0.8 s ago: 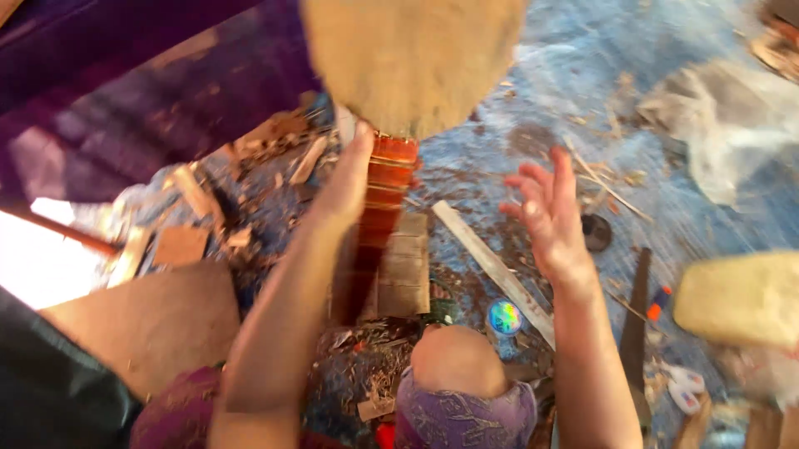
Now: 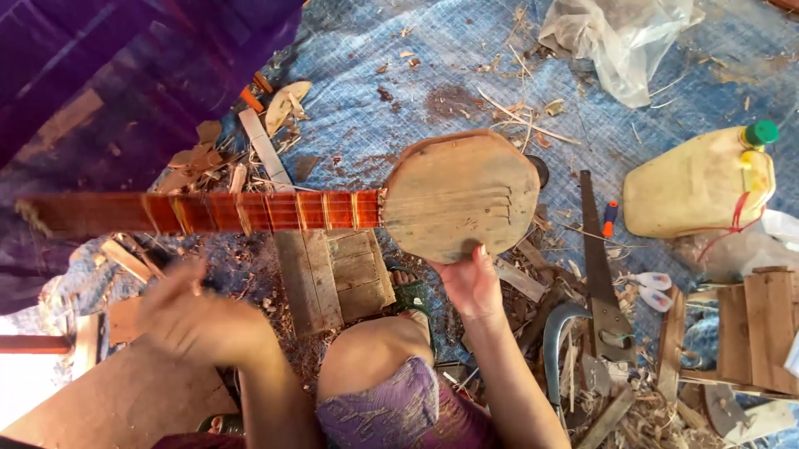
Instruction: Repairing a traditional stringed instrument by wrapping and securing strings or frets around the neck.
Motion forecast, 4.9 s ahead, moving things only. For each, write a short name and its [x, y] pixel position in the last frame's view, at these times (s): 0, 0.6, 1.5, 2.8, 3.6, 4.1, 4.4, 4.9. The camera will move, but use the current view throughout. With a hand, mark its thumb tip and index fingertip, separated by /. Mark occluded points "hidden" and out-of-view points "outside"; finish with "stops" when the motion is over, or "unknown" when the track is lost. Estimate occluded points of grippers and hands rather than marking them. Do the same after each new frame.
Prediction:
wooden lute with red fretted neck: [331, 210] [298, 221] [497, 280] [423, 264] [403, 261] [401, 251] [400, 244] [402, 266]
left hand: [337, 246]/[333, 213] [174, 236]/[237, 164] [472, 208]/[479, 224] [376, 199]/[423, 198] [358, 202]/[406, 199] [362, 206]/[410, 208] [360, 205]/[409, 210] [344, 208]/[400, 203]
right hand: [485, 244]/[473, 221] [459, 362]/[425, 334] [518, 328]/[514, 291] [459, 298]/[461, 261] [436, 307]/[441, 268] [438, 301]/[445, 258] [433, 324]/[445, 263] [462, 296]/[453, 275]

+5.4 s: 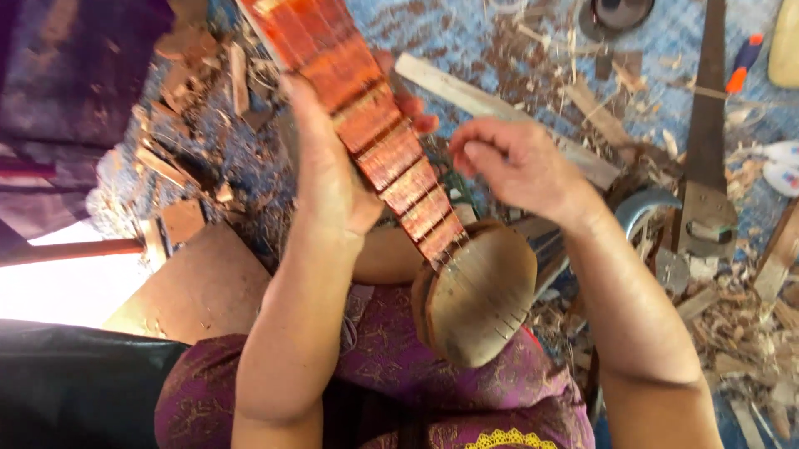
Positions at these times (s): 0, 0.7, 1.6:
left hand: [291, 88]/[391, 73] [272, 90]/[335, 60] [275, 87]/[369, 67]
right hand: [459, 157]/[442, 168] [490, 265]/[474, 202] [442, 190]/[427, 184]

